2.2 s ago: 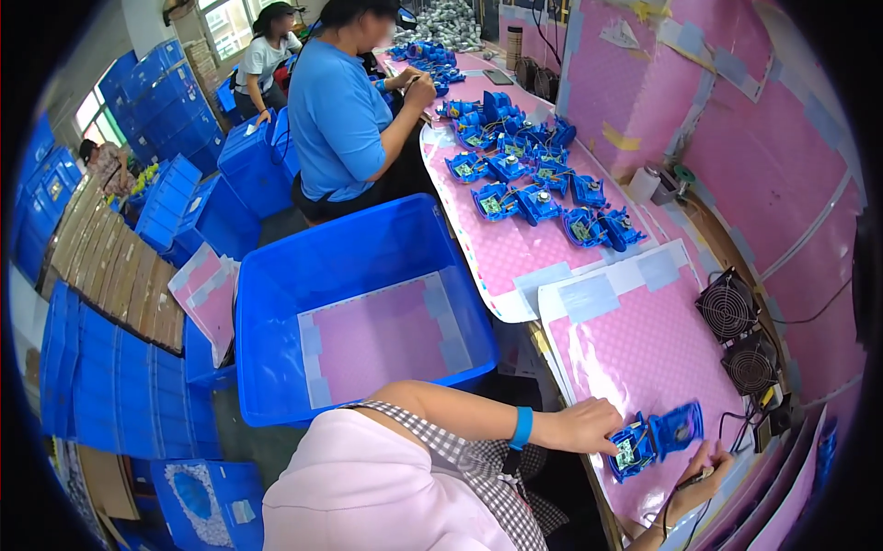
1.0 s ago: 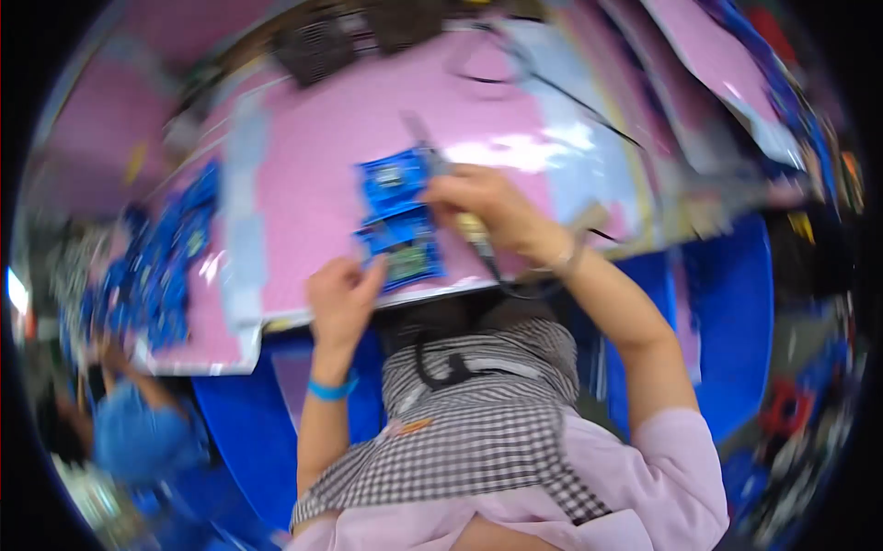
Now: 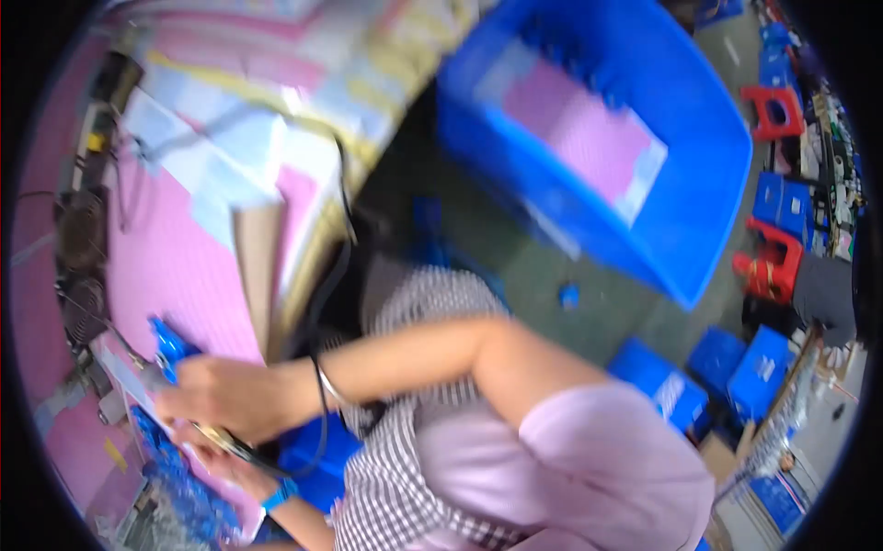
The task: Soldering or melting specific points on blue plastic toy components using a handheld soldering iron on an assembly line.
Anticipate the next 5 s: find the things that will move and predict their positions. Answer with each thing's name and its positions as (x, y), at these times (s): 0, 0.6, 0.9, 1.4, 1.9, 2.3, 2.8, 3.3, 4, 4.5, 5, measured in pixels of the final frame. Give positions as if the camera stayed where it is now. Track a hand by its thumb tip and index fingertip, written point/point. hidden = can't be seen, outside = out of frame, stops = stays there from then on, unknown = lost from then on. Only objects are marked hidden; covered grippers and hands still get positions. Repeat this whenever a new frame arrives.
soldering iron: (190, 422) (162, 415) (148, 416) (164, 298) (147, 280) (136, 267) (124, 252) (168, 270) (180, 317) (152, 350) (170, 362)
blue toy half with circuit board: (568, 295) (568, 295) (568, 295) (568, 295) (568, 295) (568, 295) (577, 309) (591, 334) (192, 163) stops
blue toy half with speaker: (426, 215) (426, 215) (426, 215) (426, 215) (426, 215) (426, 215) (426, 215) (426, 215) (426, 215) (432, 223) (440, 235)
left hand: (189, 443)/(180, 427) (201, 431)/(212, 422) (154, 409)/(167, 403) (184, 312)/(212, 333) (202, 195)/(213, 190) (145, 183)/(140, 168) (138, 244)/(163, 250) (187, 279)/(212, 279) (182, 319)/(212, 324) (182, 378)/(200, 370) (207, 382)/(221, 383)
right hand: (193, 453)/(184, 424) (187, 434)/(156, 434) (162, 408)/(129, 403) (527, 326)/(523, 322) (559, 329)/(558, 331) (540, 293)/(553, 305) (543, 288)/(555, 294) (591, 334)/(587, 315) (459, 216)/(452, 215) (418, 251)/(427, 248) (430, 255)/(439, 241)

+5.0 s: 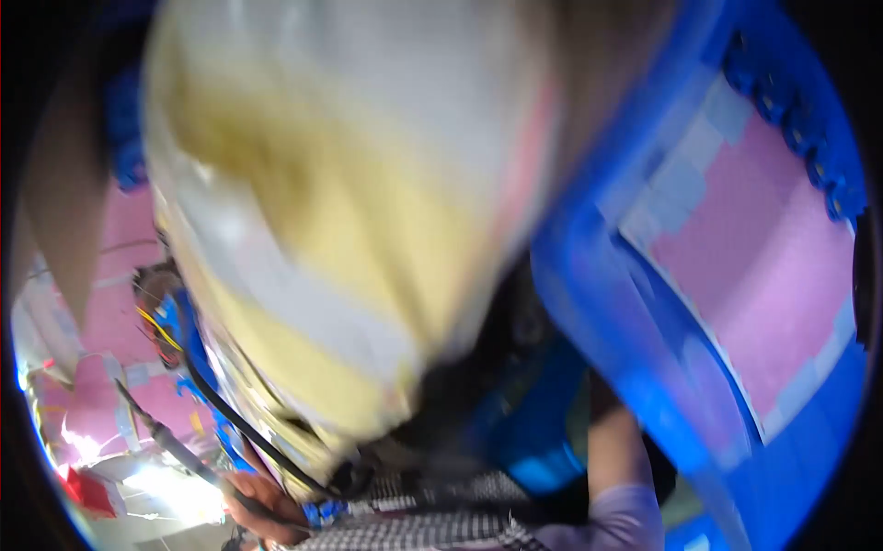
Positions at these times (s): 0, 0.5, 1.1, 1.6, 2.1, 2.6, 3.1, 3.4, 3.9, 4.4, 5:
soldering iron: (200, 468) (261, 411) (203, 466) (192, 488) (165, 459) (198, 467) (217, 462) (221, 457) (212, 464) (225, 453) (226, 455)
blue toy half with speaker: (571, 388) (548, 447) (206, 362) stops
left hand: (222, 495)/(241, 490) (281, 459)/(300, 462) (215, 493)/(225, 490) (196, 513)/(213, 518) (230, 509)/(236, 506) (237, 480)/(237, 471) (235, 462)/(230, 457) (235, 457)/(230, 451) stops
right hand: (586, 345)/(602, 329) (542, 465)/(544, 396) (170, 388)/(160, 370) (247, 489)/(215, 469) (166, 465)/(159, 445) (198, 461)/(188, 443) (216, 458)/(216, 442) (225, 458)/(220, 437) (220, 462)/(206, 449) (218, 446)/(224, 431) (221, 449)/(225, 432)

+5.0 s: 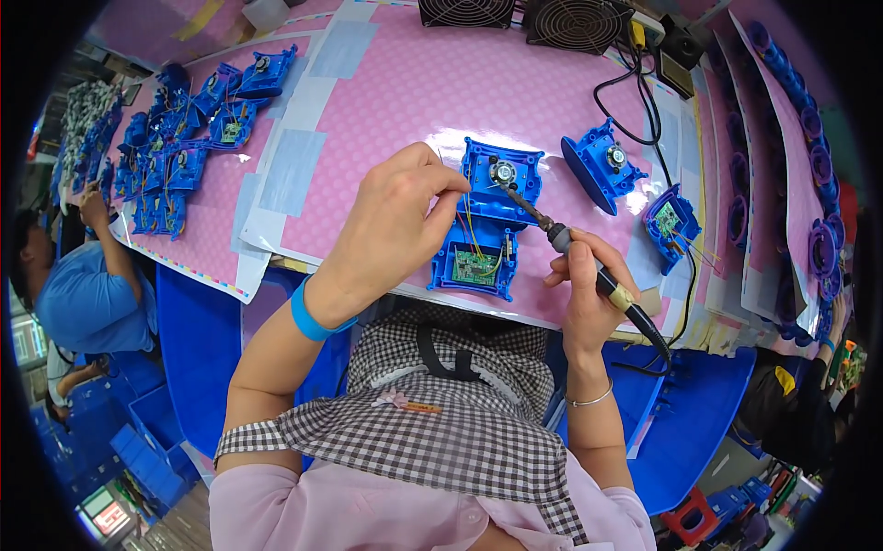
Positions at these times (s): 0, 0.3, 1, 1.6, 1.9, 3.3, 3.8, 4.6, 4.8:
soldering iron: (586, 262) (603, 270) (609, 257) (619, 253) (625, 265) hidden (607, 260) (633, 265) (630, 266)
left hand: (456, 194)/(461, 186) (461, 196)/(468, 187) (488, 198)/(491, 179) (427, 188)/(421, 174) (441, 184)/(430, 182) (506, 199)/(500, 187) stops
right hand: (577, 245)/(573, 228) (592, 251)/(592, 231) (589, 243)/(590, 225) (601, 240)/(602, 224) (607, 249)/(607, 232) unknown

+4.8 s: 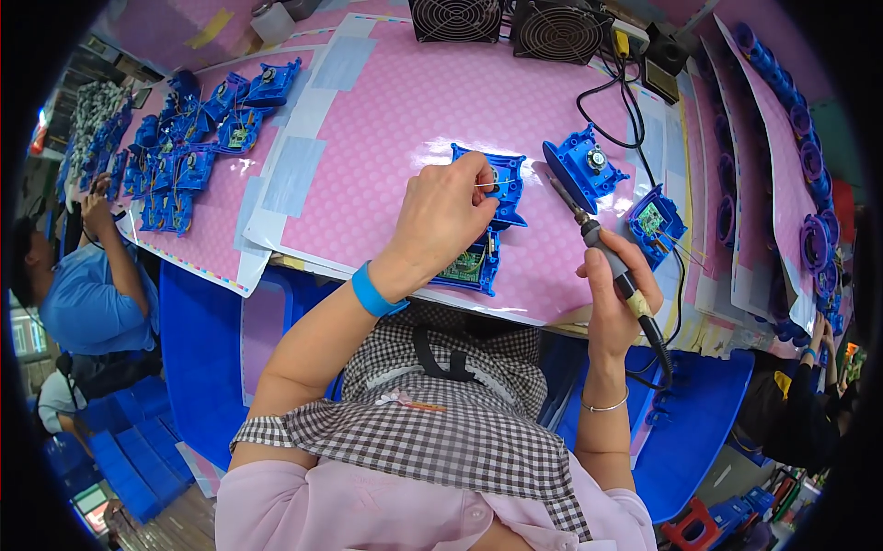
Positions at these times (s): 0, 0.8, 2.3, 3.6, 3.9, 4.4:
soldering iron: (611, 262) (601, 261) (602, 263) (667, 303) (661, 305) (657, 247)
blue toy half with circuit board: (466, 263) (466, 263) (466, 263) (260, 219) (209, 186) hidden
blue toy half with speaker: (494, 183) (494, 183) (494, 183) (271, 187) (225, 163) hidden
left hand: (489, 198)/(482, 187) (448, 192)/(437, 190) (469, 194)/(466, 185) (269, 232)/(265, 215) (222, 205)/(216, 186) (559, 185)/(547, 186)
right hand: (590, 252)/(600, 231) (583, 254)/(593, 230) (586, 255)/(589, 235) (659, 309)/(661, 286) (651, 293)/(651, 273) (648, 249)/(653, 238)

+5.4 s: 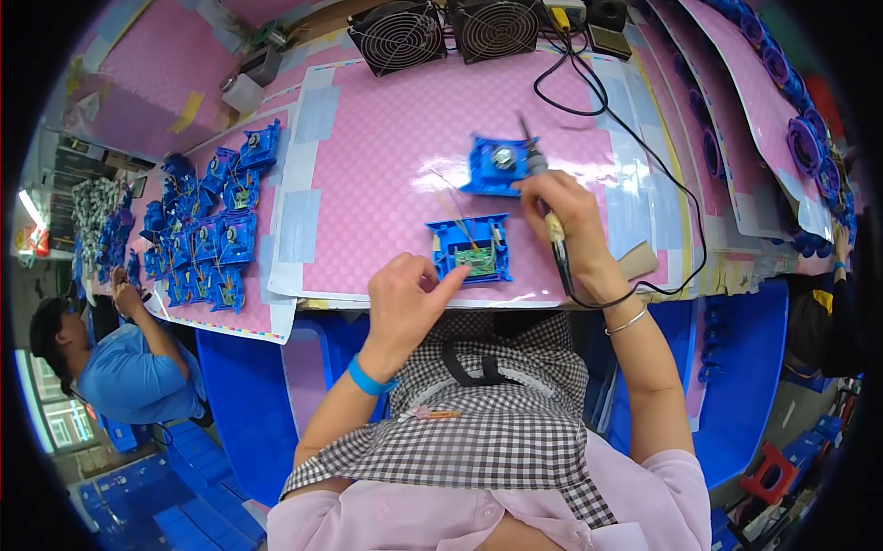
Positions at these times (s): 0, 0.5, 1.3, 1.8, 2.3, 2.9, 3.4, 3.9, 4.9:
soldering iron: (545, 200) (589, 239) (573, 239) (598, 233) (591, 230) (595, 227) (595, 231) (592, 231) (601, 234)
blue toy half with speaker: (499, 167) (484, 183) stops
left hand: (460, 272)/(430, 286) (432, 199)/(437, 185) (448, 207)/(453, 197) (468, 203)/(470, 189) (480, 198)/(482, 188) (457, 193)/(444, 193) (467, 192)/(464, 192) (489, 204)/(487, 196) (490, 203)/(487, 201)
right hand: (536, 208)/(533, 201) (569, 230)/(564, 217) (548, 233)/(548, 213) (572, 222)/(572, 205) (567, 222)/(566, 208) (571, 221)/(569, 205) (570, 224)/(568, 208) (568, 224)/(566, 209) (578, 226)/(579, 210)

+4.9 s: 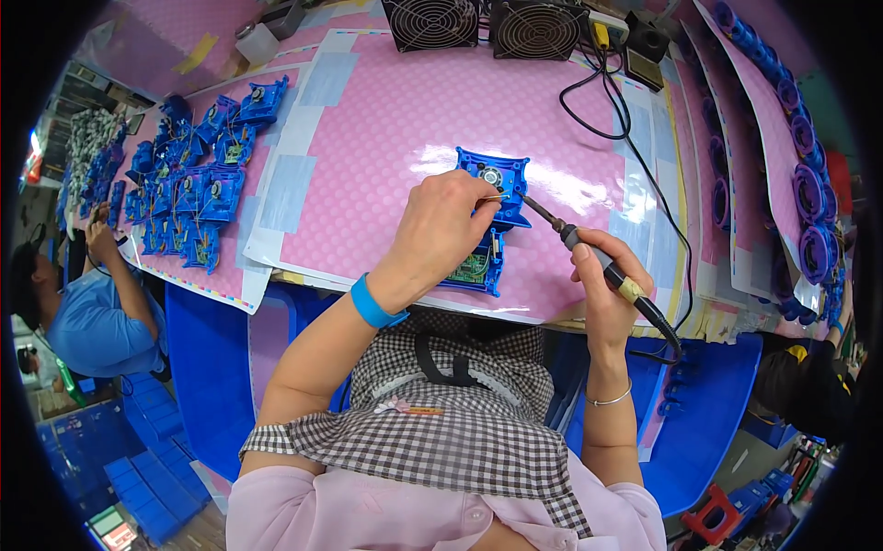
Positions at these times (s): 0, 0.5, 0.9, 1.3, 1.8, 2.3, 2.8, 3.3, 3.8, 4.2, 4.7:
soldering iron: (599, 260) (603, 262) (588, 255) (576, 253) (590, 258) (640, 264) (577, 260) (347, 142) (788, 252) (811, 286) (580, 223)
blue toy shell with purple rim: hidden hidden hidden hidden hidden hidden hidden hidden (846, 281) (819, 247) (508, 221)
left hand: (492, 205)/(489, 203) (494, 205)/(490, 200) (475, 189)/(472, 185) (473, 198)/(471, 188) (472, 200)/(471, 190) (473, 196)/(470, 196) (466, 183)/(460, 177) (286, 209)/(277, 201) (282, 126)/(275, 118) (269, 166)/(270, 194) (407, 224)/(411, 243)
right hand: (578, 248)/(582, 231) (583, 250)/(587, 233) (568, 243)/(571, 224) (552, 239)/(554, 220) (566, 243)/(568, 223) (639, 263)/(626, 235) (517, 294)/(560, 263) (313, 186)/(333, 155) (775, 203)/(789, 225) (818, 270)/(817, 261) (547, 239)/(568, 217)

